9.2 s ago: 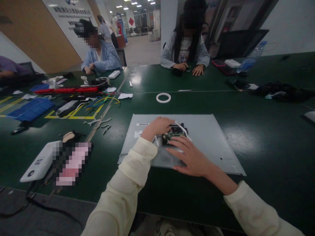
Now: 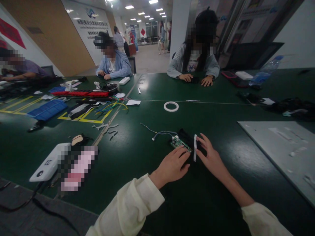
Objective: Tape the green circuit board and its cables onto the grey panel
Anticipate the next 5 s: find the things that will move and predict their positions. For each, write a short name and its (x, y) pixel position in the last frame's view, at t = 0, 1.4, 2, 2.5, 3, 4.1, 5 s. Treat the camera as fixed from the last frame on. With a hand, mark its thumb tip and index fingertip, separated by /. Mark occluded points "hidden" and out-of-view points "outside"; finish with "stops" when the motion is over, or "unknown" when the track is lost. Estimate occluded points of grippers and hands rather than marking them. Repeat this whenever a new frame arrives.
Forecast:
green circuit board with black bracket and cables: (181, 144) (185, 156) stops
white tape strip: hidden hidden hidden (226, 146) (190, 152) (173, 162) (180, 165)
left hand: (189, 166)/(192, 154) (187, 162)/(186, 156) (187, 162)/(187, 156) (188, 163)/(188, 154) (189, 163)/(192, 147) (187, 163)/(192, 150) (187, 163)/(193, 156)

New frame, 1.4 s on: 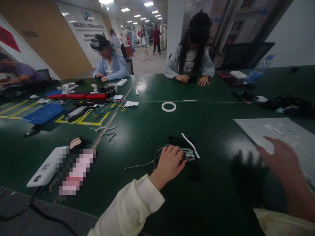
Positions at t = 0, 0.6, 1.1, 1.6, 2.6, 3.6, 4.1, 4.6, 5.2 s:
white tape strip: hidden hidden (222, 143) (187, 151) (171, 161) (178, 164) (178, 163) (178, 163) (172, 156)
left hand: (185, 161)/(184, 154) (185, 161)/(185, 154) (186, 162)/(186, 153) (187, 161)/(189, 146) (185, 161)/(189, 148) (185, 162)/(191, 155) stops

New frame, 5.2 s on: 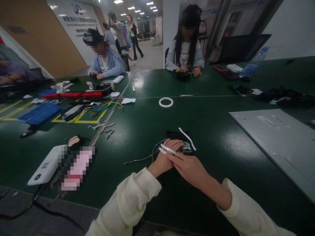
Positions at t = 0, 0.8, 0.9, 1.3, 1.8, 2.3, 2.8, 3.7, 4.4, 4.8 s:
grey metal panel: (280, 144) (290, 148) (291, 150) (290, 154) (272, 155) (259, 156) (241, 156) (224, 152) (216, 152) (216, 152)
green circuit board with black bracket and cables: (182, 147) (182, 147) (182, 147) (182, 147) (180, 145) (166, 131) (172, 134) (193, 142) stops
white tape strip: (169, 149) (172, 153) (172, 153) (174, 153) (169, 150) (152, 138) (157, 139) (184, 144) (166, 142) (170, 141)
white tape strip: (164, 152) (170, 158) (170, 159) (171, 159) (167, 156) (151, 145) (155, 146) (181, 148) (161, 146) (165, 144)
white tape strip: (188, 138) (188, 138) (188, 138) (190, 138) (188, 134) (172, 119) (180, 124) (202, 135) (205, 136) (205, 136)
left hand: (181, 154)/(185, 147) (182, 156)/(184, 145) (182, 157)/(183, 145) (184, 156)/(182, 142) (185, 155)/(179, 140) (170, 140)/(164, 127) (174, 143)/(169, 131) (198, 153)/(191, 141) (176, 154)/(178, 132) (182, 152)/(186, 133)
right hand: (175, 161)/(165, 154) (237, 131)/(240, 124) (233, 131)/(236, 123) (229, 131)/(232, 121) (214, 139)/(211, 128) (188, 165)/(180, 150) (184, 193)/(167, 177) (175, 204)/(161, 191) stops

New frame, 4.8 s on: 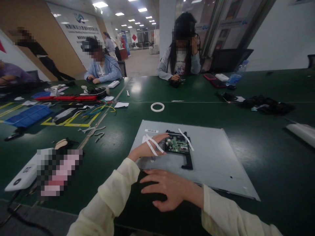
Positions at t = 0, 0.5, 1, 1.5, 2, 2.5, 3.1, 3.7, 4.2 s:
white tape strip: (155, 144) (155, 143) (156, 144) (157, 145) (158, 145) (158, 145) (155, 145) (157, 147) (170, 146)
white tape strip: (151, 147) (152, 146) (153, 147) (153, 148) (155, 148) (154, 148) (152, 149) (153, 150) (166, 151)
white tape strip: (186, 139) (184, 137) (184, 138) (184, 138) (182, 135) (181, 133) (179, 132) (179, 132) (180, 134)
left hand: (166, 155)/(170, 136) (166, 153)/(170, 140) (167, 153)/(170, 139) (166, 152)/(171, 140) (169, 154)/(172, 140) (168, 153)/(172, 139) (166, 153)/(169, 139) (167, 153)/(170, 140) (181, 150)/(181, 140)
right hand: (155, 207)/(142, 194) (154, 203)/(141, 190) (152, 200)/(140, 188) (161, 180)/(148, 173) (188, 146)/(187, 135) (184, 151)/(183, 137) stops

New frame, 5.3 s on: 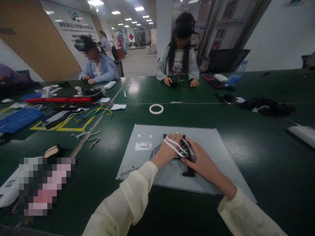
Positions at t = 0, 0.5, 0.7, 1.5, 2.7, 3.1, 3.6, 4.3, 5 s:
white tape strip: (176, 143) (175, 143) (175, 143) (175, 143) (175, 143) (175, 144) (175, 144) (183, 146) (190, 150)
white tape strip: (174, 148) (173, 148) (173, 149) (173, 148) (174, 148) (174, 148) (174, 148) (181, 153) (158, 134)
left hand: (182, 146)/(184, 137) (181, 144)/(184, 138) (181, 144)/(184, 138) (181, 144)/(182, 137) (180, 143)/(182, 137) (179, 143)/(180, 136) (180, 143)/(182, 138) (189, 145)/(192, 133) (175, 128)/(177, 129)
right hand: (183, 158)/(185, 140) (190, 156)/(188, 142) (189, 157)/(186, 143) (185, 167)/(184, 149) (185, 180)/(182, 160) (185, 179)/(183, 161) (190, 165)/(189, 162) (197, 152)/(192, 157) (202, 152)/(204, 160)

